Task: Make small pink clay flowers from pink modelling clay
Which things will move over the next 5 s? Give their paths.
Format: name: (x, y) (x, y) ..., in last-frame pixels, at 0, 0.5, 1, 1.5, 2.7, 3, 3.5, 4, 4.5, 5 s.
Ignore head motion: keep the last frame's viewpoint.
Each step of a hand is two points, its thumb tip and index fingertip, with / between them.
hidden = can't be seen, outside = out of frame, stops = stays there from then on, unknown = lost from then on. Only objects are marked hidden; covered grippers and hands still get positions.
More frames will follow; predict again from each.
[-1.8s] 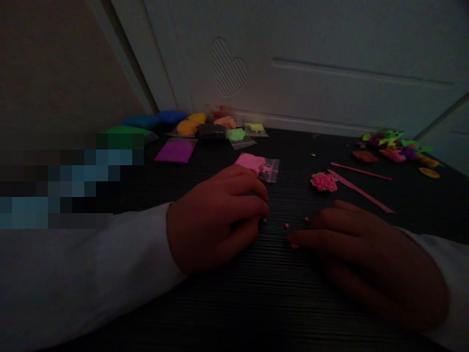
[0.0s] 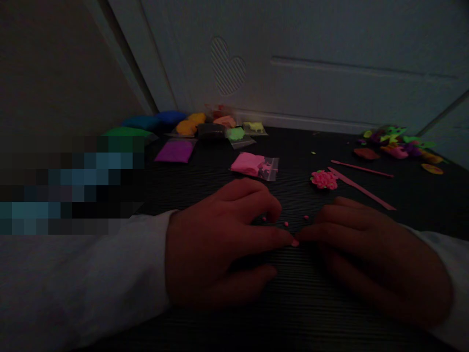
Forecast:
small pink clay piece (petal): (306, 217) (306, 217) hidden hidden hidden hidden hidden (303, 240) (307, 237) (306, 236)
left hand: (269, 267)/(294, 245) (268, 257)/(280, 243) (264, 235)/(277, 231) (263, 231)/(272, 229) stops
right hand: (327, 254)/(306, 251) (331, 257)/(295, 245) (330, 239)/(298, 223) (334, 236)/(307, 227) (340, 231)/(311, 220) (337, 239)/(306, 229) (339, 246)/(305, 238) (335, 252)/(305, 246) (328, 242)/(309, 242) (332, 246)/(312, 248)

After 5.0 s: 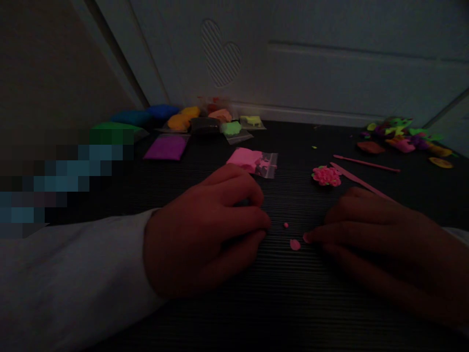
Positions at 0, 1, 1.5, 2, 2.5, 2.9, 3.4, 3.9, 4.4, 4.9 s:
left hand: (260, 231)/(270, 232) (259, 230)/(271, 233) (261, 231)/(271, 231) (260, 235)/(270, 231) (261, 232)/(271, 232) (261, 231)/(270, 234) (260, 233)/(271, 233) (265, 253)/(280, 246) (267, 250)/(278, 240) (269, 270)/(289, 246)
right hand: (335, 248)/(313, 250) (330, 250)/(310, 246) (332, 251)/(308, 240) (331, 257)/(310, 247) (333, 257)/(323, 259) (332, 249)/(317, 249) (331, 250)/(307, 242) (326, 262)/(297, 244) (322, 263)/(296, 242) (320, 265)/(293, 239)

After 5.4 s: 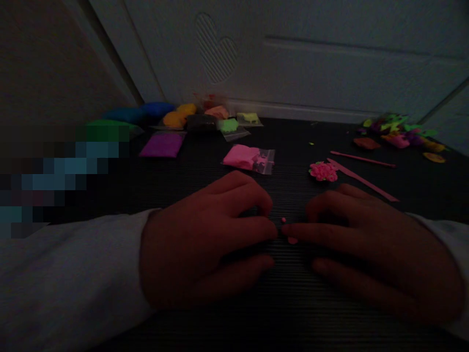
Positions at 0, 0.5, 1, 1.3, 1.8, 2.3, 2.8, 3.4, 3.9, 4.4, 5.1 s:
left hand: (268, 258)/(273, 243) (266, 257)/(278, 240) (270, 269)/(289, 239) (271, 268)/(290, 239) (271, 273)/(293, 239) (264, 278)/(298, 237) (260, 291)/(301, 240) (259, 263)/(297, 219) (255, 245)/(299, 205) (258, 235)/(276, 222) (255, 233)/(275, 227)
right hand: (317, 264)/(284, 230) (319, 256)/(294, 235) (319, 255)/(290, 233) (317, 254)/(298, 242) (323, 243)/(303, 236) (332, 235)/(309, 231) (336, 244)/(308, 237) (313, 239)/(301, 235) (307, 243)/(299, 232) (307, 250)/(304, 236) (312, 234)/(308, 236)

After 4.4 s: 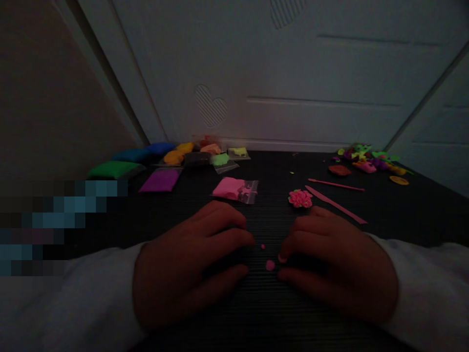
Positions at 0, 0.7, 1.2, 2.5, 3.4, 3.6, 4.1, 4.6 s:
left hand: (241, 265)/(257, 250) (237, 262)/(255, 255) (237, 240)/(247, 242) (261, 236)/(268, 237) (258, 242)/(264, 251) (259, 238)/(267, 246) (261, 238)/(264, 243) (263, 245)/(267, 248)
right hand: (286, 278)/(284, 263) (290, 261)/(287, 263) (296, 249)/(294, 257) (307, 250)/(297, 245) (319, 260)/(302, 254) (320, 251)/(301, 244) (292, 264)/(282, 264) (291, 267)/(284, 265)

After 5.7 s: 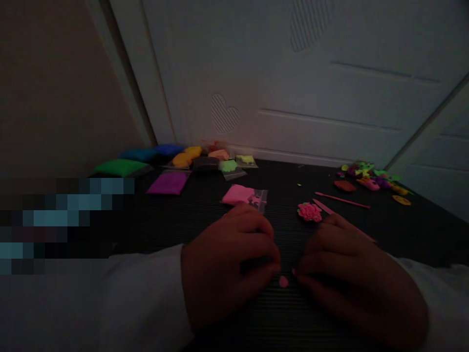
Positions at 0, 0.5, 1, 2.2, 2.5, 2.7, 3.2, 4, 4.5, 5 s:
left hand: (275, 265)/(284, 270) (275, 261)/(283, 270) (274, 263)/(284, 270) (269, 261)/(283, 270) (265, 273)/(284, 285) (267, 284)/(287, 294) (266, 283)/(289, 295) (267, 284)/(292, 292) (274, 292)/(297, 291) (277, 297)/(296, 292)
right hand: (304, 278)/(299, 281) (301, 284)/(293, 286) (304, 287)/(301, 290) (314, 283)/(297, 281) (314, 293)/(308, 297) (315, 293)/(303, 289) (313, 298)/(296, 293) (316, 298)/(297, 293) (343, 270)/(326, 272) (326, 271)/(316, 274)

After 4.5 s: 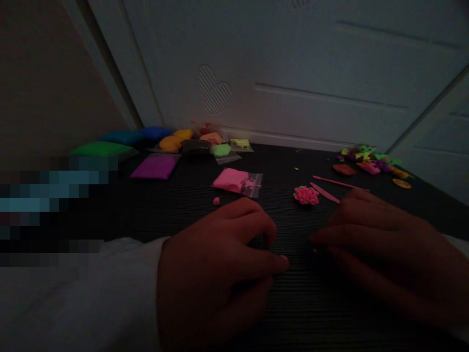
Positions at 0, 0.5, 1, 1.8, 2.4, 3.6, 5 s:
tiny pink clay ball: (314, 250) (314, 250) (314, 250) hidden hidden hidden (296, 243)
left hand: (265, 275)/(289, 274) (268, 280)/(288, 274) (263, 252)/(283, 249) (255, 238)/(265, 245) (255, 239)/(268, 247) stops
right hand: (338, 252)/(320, 254) (319, 254)/(309, 256) (326, 251)/(299, 232) (329, 261)/(300, 250) (322, 264)/(301, 247) (324, 265)/(297, 251) (329, 264)/(300, 255)

